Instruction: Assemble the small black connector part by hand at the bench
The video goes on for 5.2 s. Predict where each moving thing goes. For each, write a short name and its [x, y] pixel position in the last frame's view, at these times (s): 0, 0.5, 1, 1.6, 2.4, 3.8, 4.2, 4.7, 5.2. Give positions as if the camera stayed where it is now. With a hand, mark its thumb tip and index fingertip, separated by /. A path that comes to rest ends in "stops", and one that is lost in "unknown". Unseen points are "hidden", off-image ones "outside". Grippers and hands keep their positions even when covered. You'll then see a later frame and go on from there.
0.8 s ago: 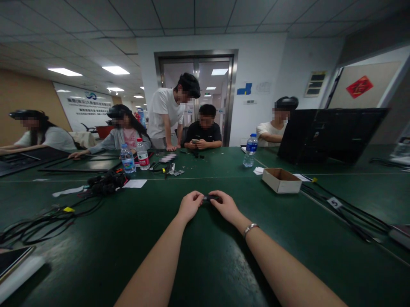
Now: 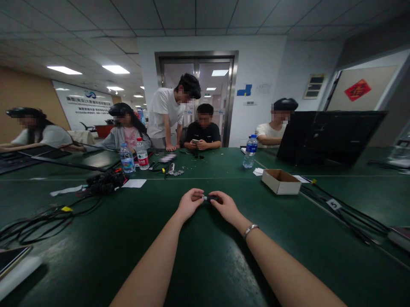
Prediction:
left hand: [204, 200]/[203, 193] [202, 193]/[203, 200] [205, 199]/[204, 196] [203, 196]/[203, 198] [204, 196]/[204, 197] [205, 198]/[204, 196] [202, 190]/[202, 202] [205, 197]/[204, 197] [203, 191]/[201, 205]

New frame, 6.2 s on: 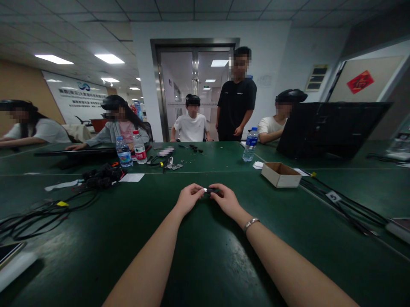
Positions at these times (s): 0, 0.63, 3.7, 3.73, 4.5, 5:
black connector body: [213, 191] [212, 193] [276, 222] [265, 221] [211, 195] [217, 195]
small silver metal connector piece: [205, 190] [206, 193] [271, 223] [259, 220] [205, 196] [198, 195]
left hand: [205, 191]/[204, 191] [205, 188]/[202, 196] [126, 258]/[141, 236] [126, 258]/[141, 236] [200, 199]/[207, 187] [199, 197]/[198, 187]
right hand: [212, 195]/[209, 187] [208, 196]/[206, 191] [272, 226]/[267, 225] [260, 223]/[255, 223] [208, 205]/[208, 189] [212, 198]/[212, 194]

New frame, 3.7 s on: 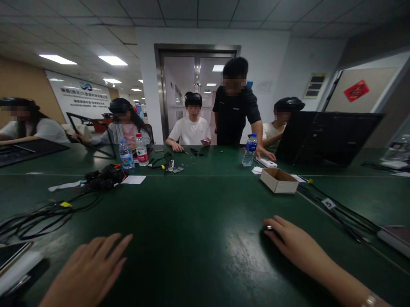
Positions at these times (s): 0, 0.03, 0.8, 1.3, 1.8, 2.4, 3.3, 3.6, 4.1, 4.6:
black connector body: [274, 228] [263, 226] [212, 199] [217, 199] [214, 201] stops
small silver metal connector piece: [269, 228] [258, 225] [206, 200] [198, 199] [201, 199] stops
left hand: [129, 259]/[144, 238] [129, 259]/[144, 238] [201, 203]/[208, 192] [200, 201]/[199, 191] [201, 197]/[203, 196] [204, 200]/[203, 198] [203, 197]/[204, 200] [203, 195]/[201, 203] [204, 197]/[203, 200] [204, 202]/[204, 197]
right hand: [270, 231]/[265, 230] [258, 228]/[254, 228] [209, 209]/[209, 193] [212, 203]/[212, 198] [210, 205]/[209, 196] stops

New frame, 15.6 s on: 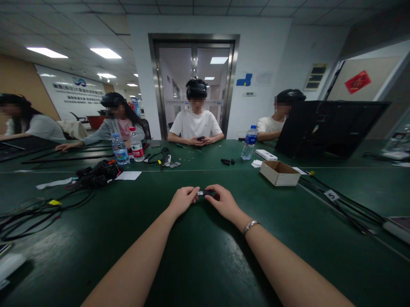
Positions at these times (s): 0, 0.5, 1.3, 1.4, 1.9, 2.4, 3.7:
left hand: [199, 188]/[197, 199] [201, 193]/[200, 193] [194, 184]/[177, 172] [183, 177]/[164, 173] [199, 187]/[199, 200] stops

